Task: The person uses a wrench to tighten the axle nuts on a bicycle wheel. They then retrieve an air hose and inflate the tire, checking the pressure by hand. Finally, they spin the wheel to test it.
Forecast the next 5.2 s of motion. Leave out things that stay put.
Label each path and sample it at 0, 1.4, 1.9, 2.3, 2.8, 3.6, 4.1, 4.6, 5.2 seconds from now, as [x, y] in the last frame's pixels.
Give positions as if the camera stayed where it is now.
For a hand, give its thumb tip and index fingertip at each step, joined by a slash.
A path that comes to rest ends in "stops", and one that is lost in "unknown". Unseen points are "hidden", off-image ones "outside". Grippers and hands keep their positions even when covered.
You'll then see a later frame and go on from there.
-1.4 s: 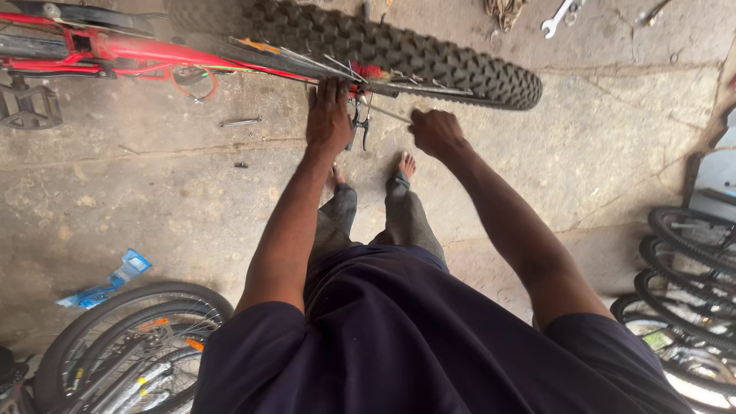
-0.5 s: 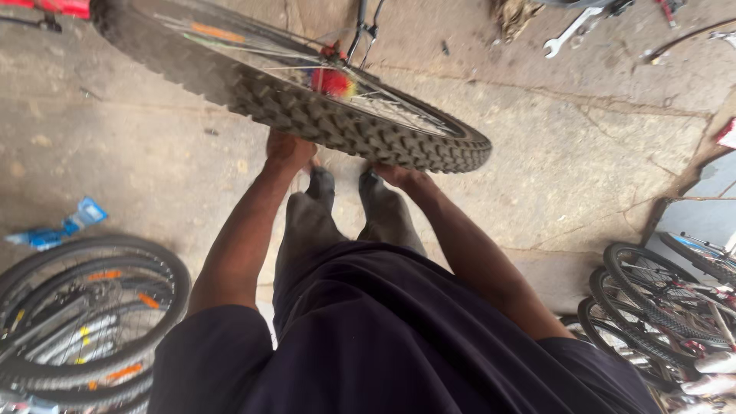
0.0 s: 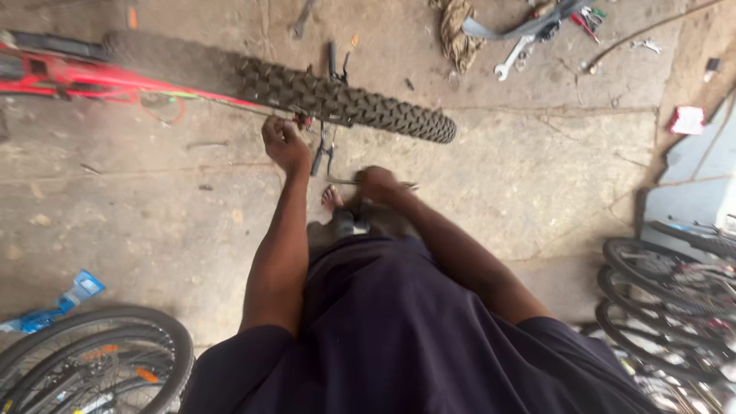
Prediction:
silver ring wrench: [370, 182] [342, 67] [339, 64] [341, 68] [338, 67] [534, 131] [595, 164] [645, 85] outside
red bicycle's knobby-tired front wheel: [299, 92] [296, 84] [287, 81] [287, 83] [285, 85] [312, 91] [320, 97] [320, 97] hidden
left hand: [286, 119]/[279, 112] [284, 76]/[292, 85] [281, 77]/[292, 85] [281, 83]/[295, 92] [276, 82]/[292, 91] [278, 97]/[292, 111] [443, 142]/[442, 151] [504, 109]/[497, 115] [705, 33]/[684, 35]
right hand: [359, 186]/[357, 183] [330, 54]/[344, 79] [329, 49]/[336, 71] [334, 60]/[347, 72] [336, 47]/[346, 78] [523, 126]/[521, 137] [589, 152]/[584, 159] [638, 75]/[632, 87] outside

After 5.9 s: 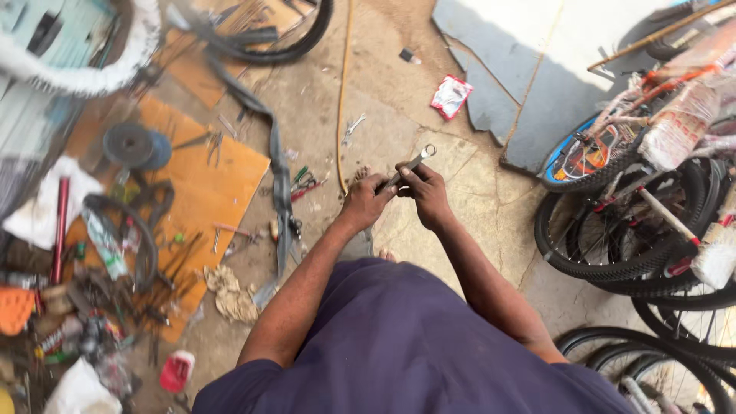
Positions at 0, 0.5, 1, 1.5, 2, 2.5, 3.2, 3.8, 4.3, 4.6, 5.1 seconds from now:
silver ring wrench: [403, 171] outside outside outside outside outside outside outside outside outside outside
yellow air hose: [344, 92] [344, 92] [344, 92] [344, 92] [344, 92] outside outside outside outside outside outside
left hand: [393, 187]/[389, 183] outside outside outside outside outside outside outside outside outside outside
right hand: [405, 170]/[398, 169] outside outside outside outside outside outside outside outside outside outside

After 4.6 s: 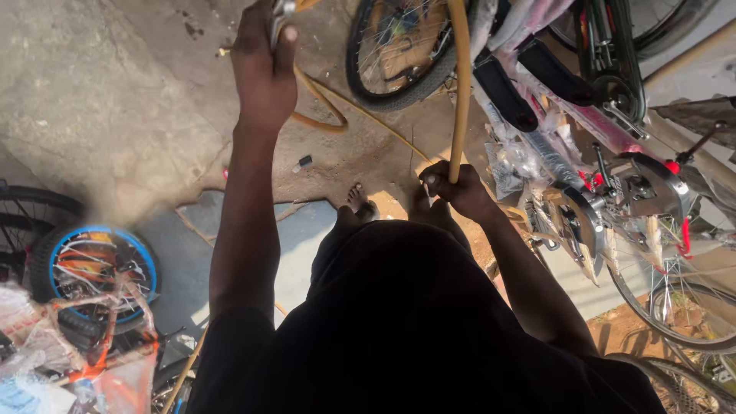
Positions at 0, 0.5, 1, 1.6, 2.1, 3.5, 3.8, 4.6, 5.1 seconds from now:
silver ring wrench: [278, 21] [286, 64] outside outside outside outside outside hidden hidden
yellow air hose: [458, 80] outside outside outside outside outside outside outside outside
left hand: [291, 28]/[281, 6] [292, 64]/[294, 51] outside outside outside outside outside unknown
right hand: [427, 175]/[423, 175] outside outside outside outside unknown

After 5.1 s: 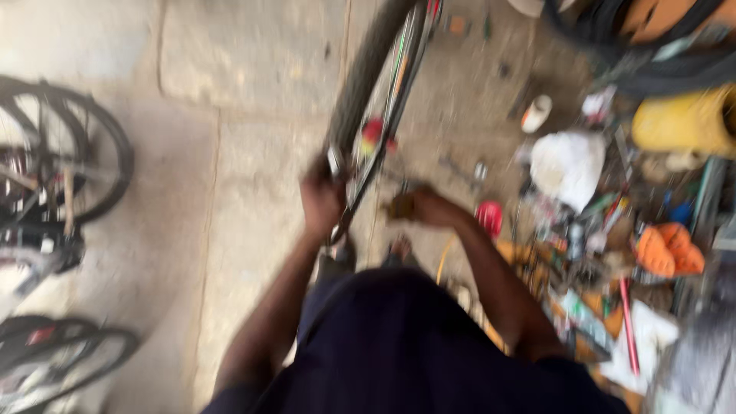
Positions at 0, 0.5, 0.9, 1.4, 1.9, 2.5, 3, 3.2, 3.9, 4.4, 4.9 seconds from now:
silver ring wrench: [335, 163] [294, 209] [279, 240] [307, 204] [304, 203] [308, 182] [307, 176] [309, 174] [309, 172] [303, 168] hidden
yellow air hose: [435, 230] [422, 215] [426, 220] [374, 223] [367, 234] [358, 228] [357, 222] [360, 220] [363, 240] [445, 204] [441, 192]
red bicycle's knobby-tired front wheel: [368, 127] [349, 150] [349, 150] [344, 150] [345, 144] [351, 140] stops
left hand: [344, 165]/[341, 148] [327, 206]/[307, 189] [340, 230]/[320, 218] [336, 198]/[323, 193] [331, 196]/[323, 192] [338, 171]/[325, 178] [338, 164]/[328, 170] [340, 162]/[330, 165] [342, 167]/[329, 170] [331, 162]/[321, 150] [335, 161]/[347, 156]
right hand: [395, 204]/[391, 197] [371, 199]/[384, 201] [362, 207]/[375, 215] [346, 202]/[344, 204] [329, 193]/[337, 202] [334, 178]/[334, 188] [335, 176]/[331, 183] [340, 180]/[336, 182] [362, 247]/[351, 266] [366, 182]/[376, 186] [354, 185]/[366, 181]

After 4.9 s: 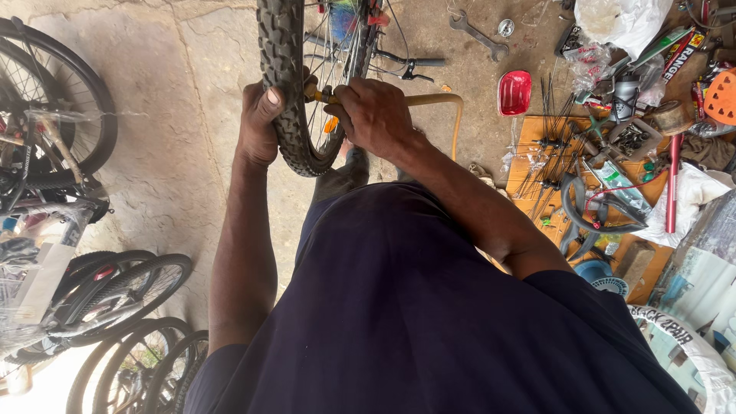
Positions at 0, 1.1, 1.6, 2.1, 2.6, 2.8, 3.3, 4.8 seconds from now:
red bicycle's knobby-tired front wheel: [320, 40] [324, 50] [326, 46] [324, 43] [328, 25] [329, 21] [328, 15] [326, 7]

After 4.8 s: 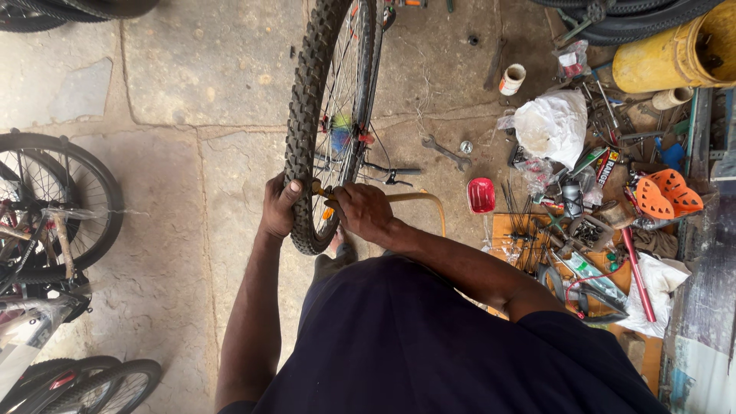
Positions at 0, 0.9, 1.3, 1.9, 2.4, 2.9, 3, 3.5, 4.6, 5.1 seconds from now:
yellow air hose: [420, 197] [413, 202] [417, 205] [423, 209] [421, 237] [407, 226] [408, 225] [403, 210] [407, 226] [421, 217]
red bicycle's knobby-tired front wheel: [331, 127] [333, 124] [333, 125] [335, 124] [326, 134] [322, 154] [322, 153] stops
left hand: [297, 183]/[312, 179] [300, 183]/[310, 177] [300, 186]/[311, 178] [299, 194]/[312, 184] [304, 211]/[314, 199] [309, 213]/[315, 195] [310, 212]/[314, 192] [304, 217]/[313, 198] [307, 211]/[300, 194] [321, 209]/[309, 198]
right hand: [329, 205]/[337, 198] [329, 203]/[336, 198] [329, 205]/[337, 199] [332, 211]/[339, 203] [329, 222]/[336, 214] [331, 219]/[339, 210] [331, 217]/[339, 208] [332, 214]/[337, 201] [336, 208]/[345, 206] [363, 194]/[371, 206]

